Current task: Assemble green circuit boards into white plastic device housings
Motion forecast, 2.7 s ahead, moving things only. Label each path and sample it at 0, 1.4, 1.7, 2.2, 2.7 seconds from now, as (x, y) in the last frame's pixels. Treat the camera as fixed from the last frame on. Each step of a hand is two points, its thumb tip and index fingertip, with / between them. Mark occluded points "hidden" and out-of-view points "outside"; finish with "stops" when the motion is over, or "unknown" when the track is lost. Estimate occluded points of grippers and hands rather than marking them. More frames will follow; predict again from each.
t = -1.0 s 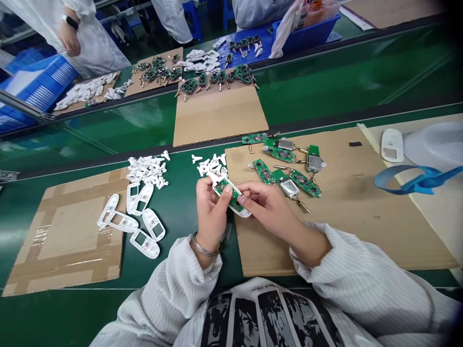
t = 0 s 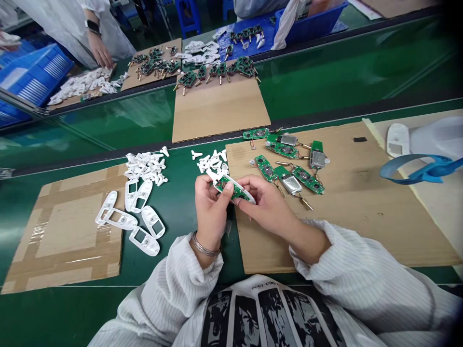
white housing with fitted circuit board: (234, 190) (228, 188) (236, 194) (237, 195) (239, 201)
left hand: (232, 183)/(220, 181) (218, 176)/(230, 161) (229, 182)/(242, 167) (231, 182)/(243, 168) (237, 189)/(247, 175)
right hand: (233, 201)/(233, 190) (248, 186)/(250, 190) (238, 189)/(242, 192) (239, 189)/(245, 190) (233, 199)/(252, 176)

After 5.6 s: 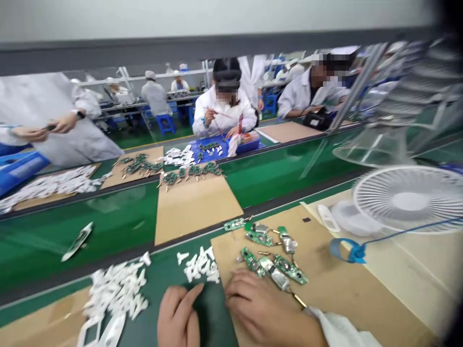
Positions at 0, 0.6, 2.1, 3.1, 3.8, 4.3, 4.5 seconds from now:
green circuit board with display: (252, 261) hidden (221, 283) (221, 315) (222, 312) (230, 316) (193, 297)
left hand: (187, 306)/(202, 290) (164, 336)/(178, 308) (204, 320)/(215, 306) (221, 343)/(226, 310) (223, 341)/(214, 305) (221, 326)/(219, 301) (194, 306)/(192, 293)
right hand: (233, 308)/(225, 309) (233, 284)/(227, 285) (235, 297)/(229, 292) (222, 323)/(230, 321) (222, 326)/(218, 309) (240, 314)/(240, 326) (240, 328)/(237, 338)

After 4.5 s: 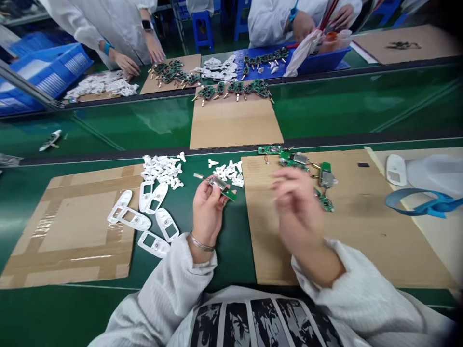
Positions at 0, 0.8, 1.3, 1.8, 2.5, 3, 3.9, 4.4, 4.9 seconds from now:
green circuit board with display: (221, 187) (99, 224) (156, 208) (209, 192) (233, 199) (234, 200) (235, 205) (234, 204) (249, 187)
white plastic housing shell: (167, 225) (157, 224) (215, 215) stops
white plastic probe tip: hidden hidden hidden (228, 173) (256, 190) (252, 194) (248, 201) (252, 199) (273, 184)
left hand: (225, 185)/(222, 180) (75, 224)/(88, 211) (142, 201)/(149, 192) (206, 187)/(215, 173) (232, 206)/(245, 190) (233, 205)/(241, 191) (240, 209)/(245, 197) (236, 207)/(227, 179) (206, 204)/(206, 198)
right hand: (271, 199)/(262, 207) (176, 233)/(157, 241) (219, 185)/(209, 187) (226, 173)/(223, 171) (256, 191)/(254, 186) (252, 195)/(250, 192) (249, 201)/(244, 199) (248, 201)/(240, 194) (263, 190)/(258, 178)

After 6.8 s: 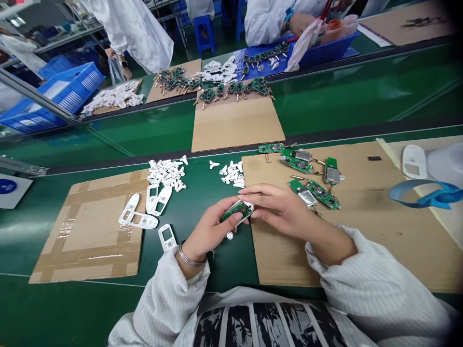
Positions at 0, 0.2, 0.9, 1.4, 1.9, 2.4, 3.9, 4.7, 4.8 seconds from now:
green circuit board with display: (237, 213) (239, 210) (241, 217) (239, 213) (238, 211) (237, 208) (238, 200) (243, 201) (244, 201)
white plastic housing shell: (234, 216) (240, 209) (241, 212) (242, 230) (247, 240) (234, 207) (236, 203) (242, 201) (243, 201)
white plastic probe tip: (250, 205) (253, 201) (255, 207) (256, 234) (256, 248) (232, 194) (223, 188) stops
left hand: (244, 214)/(249, 202) (244, 215)/(250, 202) (244, 221)/(255, 206) (247, 242)/(251, 222) (245, 250)/(250, 237) (227, 200)/(236, 197) (234, 195)/(232, 192) (237, 191)/(232, 189) (238, 192)/(234, 191)
right hand: (253, 209)/(236, 202) (250, 207)/(242, 194) (250, 218)/(254, 203) (250, 229)/(252, 227) (254, 240)/(250, 244) (257, 204)/(247, 205) (242, 209)/(242, 211) (238, 212)/(242, 207) (239, 212)/(243, 208)

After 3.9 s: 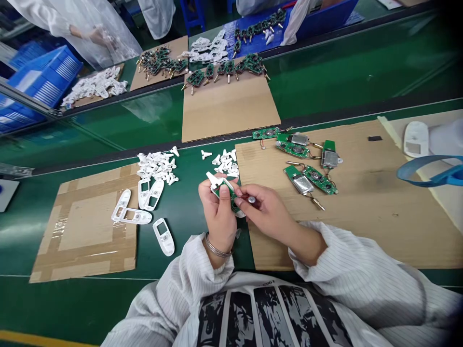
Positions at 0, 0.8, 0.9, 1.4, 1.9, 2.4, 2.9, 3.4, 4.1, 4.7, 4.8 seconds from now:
green circuit board with display: (226, 192) (233, 192) (234, 192) (234, 189) (217, 190) (222, 184) (233, 193) (239, 200) (187, 159) (135, 116) (135, 116)
white plastic housing shell: (228, 194) (233, 192) (234, 192) (235, 189) (220, 192) (225, 190) (235, 200) (241, 207) (164, 122) (135, 116) (135, 116)
white plastic probe tip: (213, 179) (215, 178) (216, 179) (218, 176) (203, 177) (215, 168) (228, 176) (237, 180) hidden hidden hidden
green circuit board with display: (293, 148) (293, 148) (293, 148) (293, 148) (293, 148) (293, 148) (293, 148) (293, 148) (293, 148) (296, 138) (269, 158)
left hand: (225, 186)/(223, 183) (228, 182)/(223, 179) (229, 183)/(225, 181) (229, 185)/(224, 182) (216, 178)/(211, 180) (224, 179)/(228, 168) (234, 184)/(235, 191) (242, 193)/(247, 191) (171, 118)/(164, 114) (202, 163)/(210, 149) (218, 175)/(228, 174)
right hand: (235, 200)/(236, 202) (231, 203)/(235, 198) (231, 203)/(236, 198) (231, 201)/(236, 193) (227, 217)/(227, 197) (251, 181)/(250, 190) (235, 189)/(239, 195) (232, 195)/(246, 182) (335, 160)/(334, 160) (300, 145)/(286, 146) (288, 163)/(268, 167)

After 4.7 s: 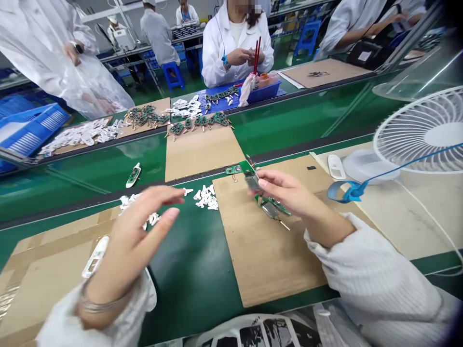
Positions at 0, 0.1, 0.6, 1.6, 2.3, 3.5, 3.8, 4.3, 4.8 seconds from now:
green circuit board with display: (253, 176) (234, 195) (214, 236) (215, 234) (216, 229) (187, 221) (197, 227) (201, 232) (204, 232)
white plastic probe tip: hidden hidden hidden hidden hidden (213, 212) (216, 212) (227, 207) (224, 216)
left hand: (181, 206)/(188, 194) (195, 213)/(204, 211) (211, 231)/(225, 235) (211, 229)/(215, 217) (208, 221)/(211, 213) (177, 213)/(183, 209) (192, 221)/(198, 209) (212, 234)/(211, 218) (214, 234)/(214, 219)
right hand: (255, 182)/(248, 182) (244, 198)/(234, 201) (218, 219)/(219, 208) (219, 222)/(223, 227) (224, 221)/(221, 228) (215, 210)/(212, 210) (215, 210)/(214, 209) (228, 206)/(227, 203) (224, 214)/(227, 215)

